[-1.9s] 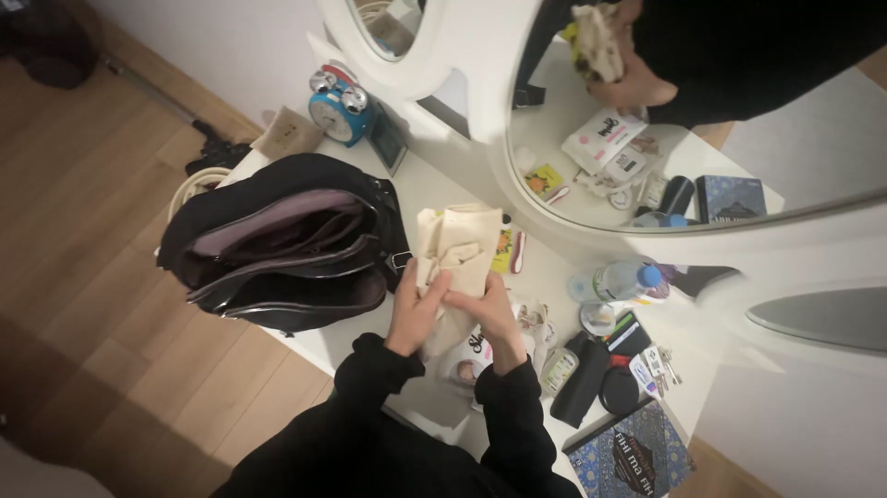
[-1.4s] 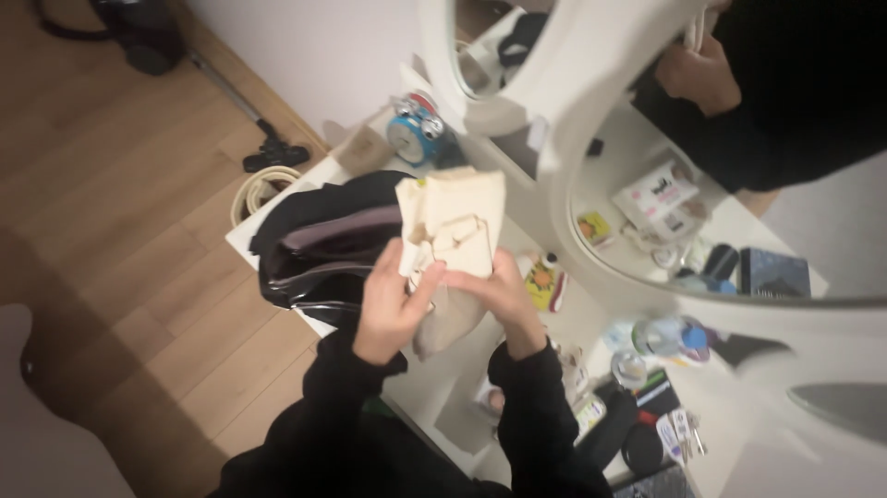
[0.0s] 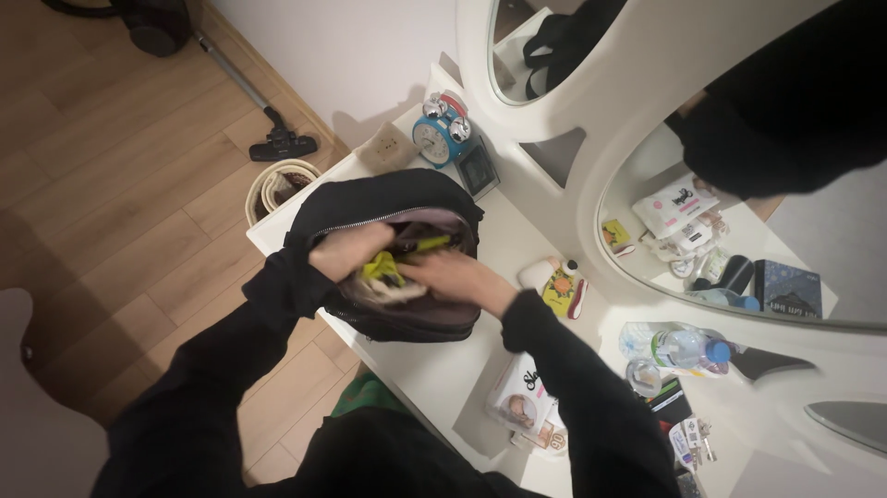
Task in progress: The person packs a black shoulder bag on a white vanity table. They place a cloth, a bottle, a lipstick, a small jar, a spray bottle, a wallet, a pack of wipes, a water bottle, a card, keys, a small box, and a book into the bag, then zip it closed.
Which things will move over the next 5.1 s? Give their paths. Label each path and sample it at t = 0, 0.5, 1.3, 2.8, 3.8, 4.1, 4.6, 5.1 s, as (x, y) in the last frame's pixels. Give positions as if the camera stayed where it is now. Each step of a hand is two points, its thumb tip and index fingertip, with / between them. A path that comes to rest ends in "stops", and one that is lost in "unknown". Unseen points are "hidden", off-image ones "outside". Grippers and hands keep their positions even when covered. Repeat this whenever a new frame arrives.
black shoulder bag: (388, 256) (398, 275) (423, 288) (450, 238) (450, 238) (450, 238) (428, 245) (433, 240)
folded cream cloth: (388, 277) (403, 283) (426, 292) (447, 254) stops
yellow bottle with black cap: (560, 289) (560, 289) (560, 289) (534, 263) (578, 307) (557, 250) (524, 240) (521, 218)
small white bottle with peach cap: (536, 274) (536, 274) (536, 274) hidden (558, 300) (530, 255) (500, 251) (497, 223)
left hand: (389, 246)/(380, 237) (392, 279)/(397, 261) (394, 288)/(385, 286) (522, 257)/(523, 235) (561, 290)/(568, 266) (502, 253)/(513, 248) (450, 279)/(449, 267) (435, 234)/(446, 211)
right hand: (431, 281)/(393, 267) (412, 275)/(405, 265) (432, 135)/(423, 173) (529, 268)/(541, 267) (548, 305)/(559, 298) (521, 268)/(539, 252) (489, 262)/(506, 242) (488, 241)/(498, 223)

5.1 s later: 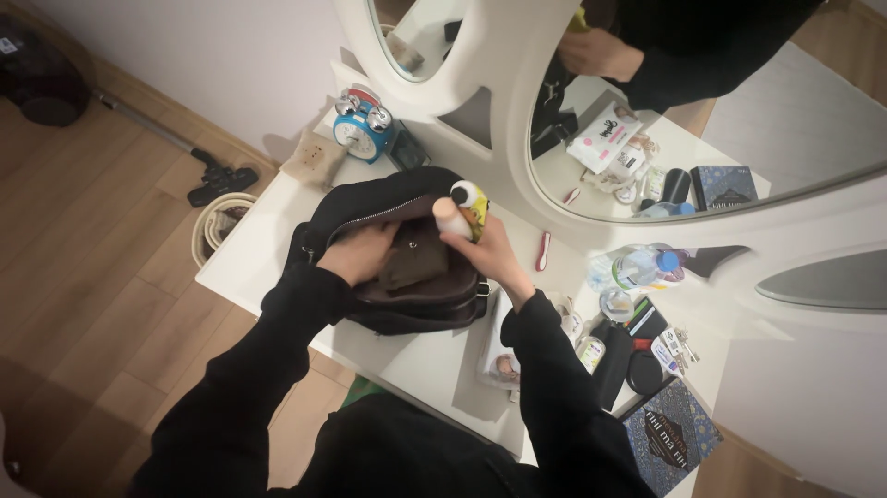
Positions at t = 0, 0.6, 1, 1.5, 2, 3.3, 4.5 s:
yellow bottle with black cap: (471, 208) (469, 224) (400, 219) (397, 228) (394, 236) (391, 243) (391, 243)
pink and white lipstick: (543, 250) (543, 250) (543, 250) (543, 250) (543, 250) (534, 252) (709, 357)
small white and purple tube: (665, 357) (665, 357) (665, 357) (665, 357) (665, 357) (665, 357) (708, 371)
left hand: (395, 246)/(400, 221) (393, 241)/(393, 244) (376, 246)/(380, 248) (370, 234)/(378, 210) (377, 246)/(383, 228) (520, 261)/(529, 255) (683, 362)/(681, 353)
right hand: (445, 240)/(449, 219) (437, 248)/(444, 226) (404, 222)/(410, 206) (386, 248)/(383, 246) (424, 235)/(425, 248) (575, 358)/(577, 349) (712, 367)/(706, 369)

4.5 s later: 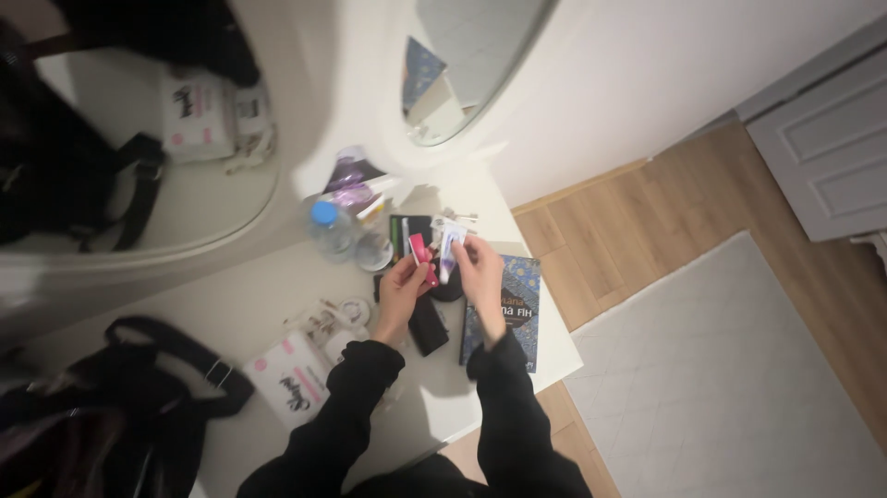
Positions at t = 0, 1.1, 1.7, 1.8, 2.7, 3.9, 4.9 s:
black shoulder bag: (83, 436) (83, 436) (95, 449) (101, 447) (114, 434) (107, 457) (93, 467)
pink and white lipstick: (421, 257) (143, 411) outside outside hidden hidden hidden
small white and purple tube: (450, 252) (182, 390) (2, 432) outside hidden hidden hidden
left hand: (428, 265)/(427, 253) (158, 457)/(134, 437) (52, 494)/(9, 479) (63, 490)/(35, 479) outside outside outside
right hand: (454, 243)/(455, 246) (133, 423)/(127, 427) outside outside (87, 407)/(99, 409) outside (26, 478)/(53, 463)

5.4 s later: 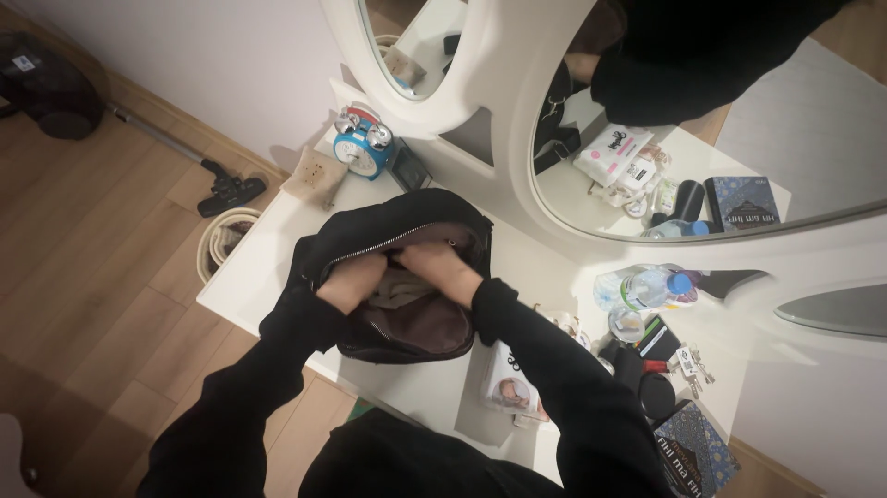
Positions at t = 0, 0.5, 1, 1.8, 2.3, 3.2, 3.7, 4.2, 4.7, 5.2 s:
black shoulder bag: (399, 277) (384, 269) (372, 259) (372, 259) (372, 259) (372, 259) (372, 259) (389, 277) (407, 278) (404, 266)
small round white jar: hidden hidden (599, 345) (587, 342) (580, 341) (576, 332) (582, 325) (417, 262) hidden hidden
clear spray bottle with black cap: (605, 368) (605, 368) (605, 368) (606, 358) (610, 378) (578, 359) hidden hidden hidden (595, 347)
left hand: (374, 262)/(373, 266) (441, 309)/(453, 282) (575, 387)/(577, 385) (575, 346)/(582, 334) (581, 338)/(584, 331) (571, 329)/(572, 316) (574, 325)/(577, 302) (400, 287)/(398, 288) (402, 292)/(401, 290) (570, 359)/(593, 338)
right hand: (400, 251)/(403, 259) (448, 284)/(434, 266) (559, 376)/(565, 362) (585, 367)/(619, 362) (626, 377)/(608, 352) (579, 365)/(584, 362) (578, 331)/(580, 337) (436, 261)/(428, 257) (439, 259)/(431, 261) (571, 358)/(565, 349)

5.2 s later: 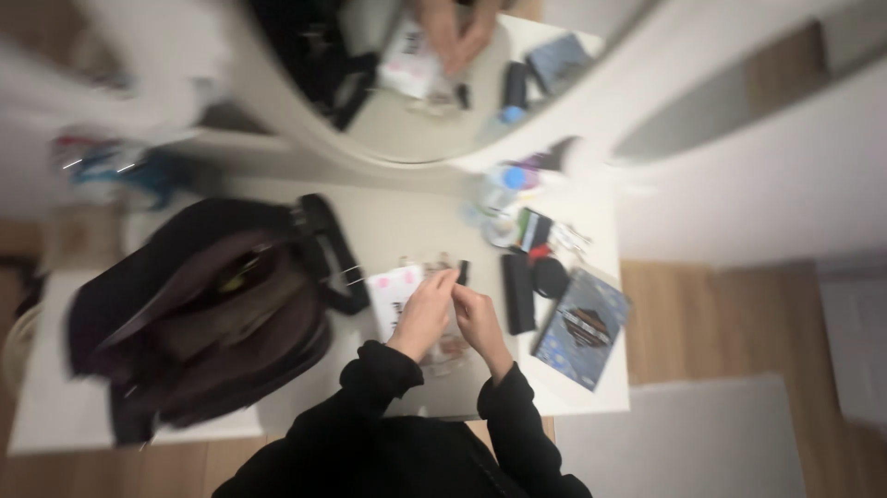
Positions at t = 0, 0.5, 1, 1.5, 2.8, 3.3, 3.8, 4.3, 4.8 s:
black shoulder bag: (205, 315) (205, 315) (205, 315) (205, 315) (205, 315) (205, 315) (224, 300) (224, 303) (192, 310)
clear spray bottle with black cap: (462, 279) (462, 282) (430, 272) (409, 281) (406, 291) (372, 252) hidden hidden hidden
round compact with yellow patterned lid: (499, 231) (497, 232) (474, 265) (446, 270) hidden (386, 313) (386, 313) (386, 313) (406, 299)
left hand: (445, 302)/(457, 272) (465, 314)/(453, 263) (432, 273)/(430, 250) (398, 273)/(408, 250) (392, 238)/(403, 236) (341, 305)/(341, 279) (231, 322)/(225, 320) (228, 320)/(223, 318) (382, 314)/(387, 301)
right hand: (453, 297)/(444, 292) (498, 239)/(496, 222) (484, 264)/(479, 252) (456, 268)/(447, 254) (401, 301)/(410, 285) (371, 264)/(371, 237) (238, 273)/(232, 275) (256, 273)/(229, 278) (395, 311)/(386, 268)

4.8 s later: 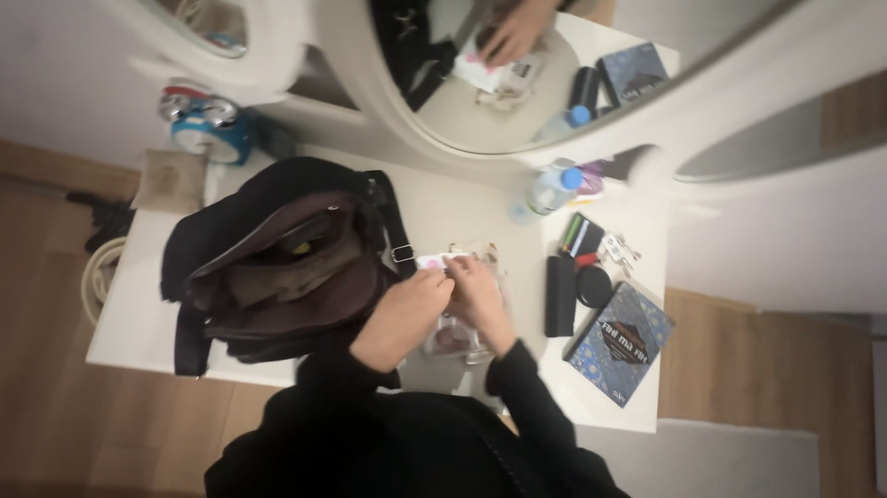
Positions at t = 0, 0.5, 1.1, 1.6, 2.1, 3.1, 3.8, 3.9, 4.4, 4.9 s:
black shoulder bag: (277, 263) (277, 263) (277, 263) (309, 262) (316, 262) (327, 283) (306, 266) stops
round compact with yellow patterned lid: (465, 290) (484, 281) (422, 222) hidden hidden hidden hidden hidden hidden hidden
left hand: (439, 300)/(445, 288) (471, 280)/(466, 255) (401, 292)/(406, 271) (287, 265)/(287, 275) (303, 245)/(310, 242) (309, 276)/(290, 251) (324, 267)/(323, 261) (339, 270)/(338, 263) (493, 318)/(504, 304) (517, 326)/(525, 311)
right hand: (446, 301)/(445, 258) (489, 282)/(486, 268) (436, 228)/(433, 216) (299, 243)/(292, 242) (337, 234)/(336, 236) (351, 243)/(353, 250) (342, 252)/(332, 249) (366, 262)/(352, 261) (501, 315)/(502, 307) (563, 312)/(563, 308)

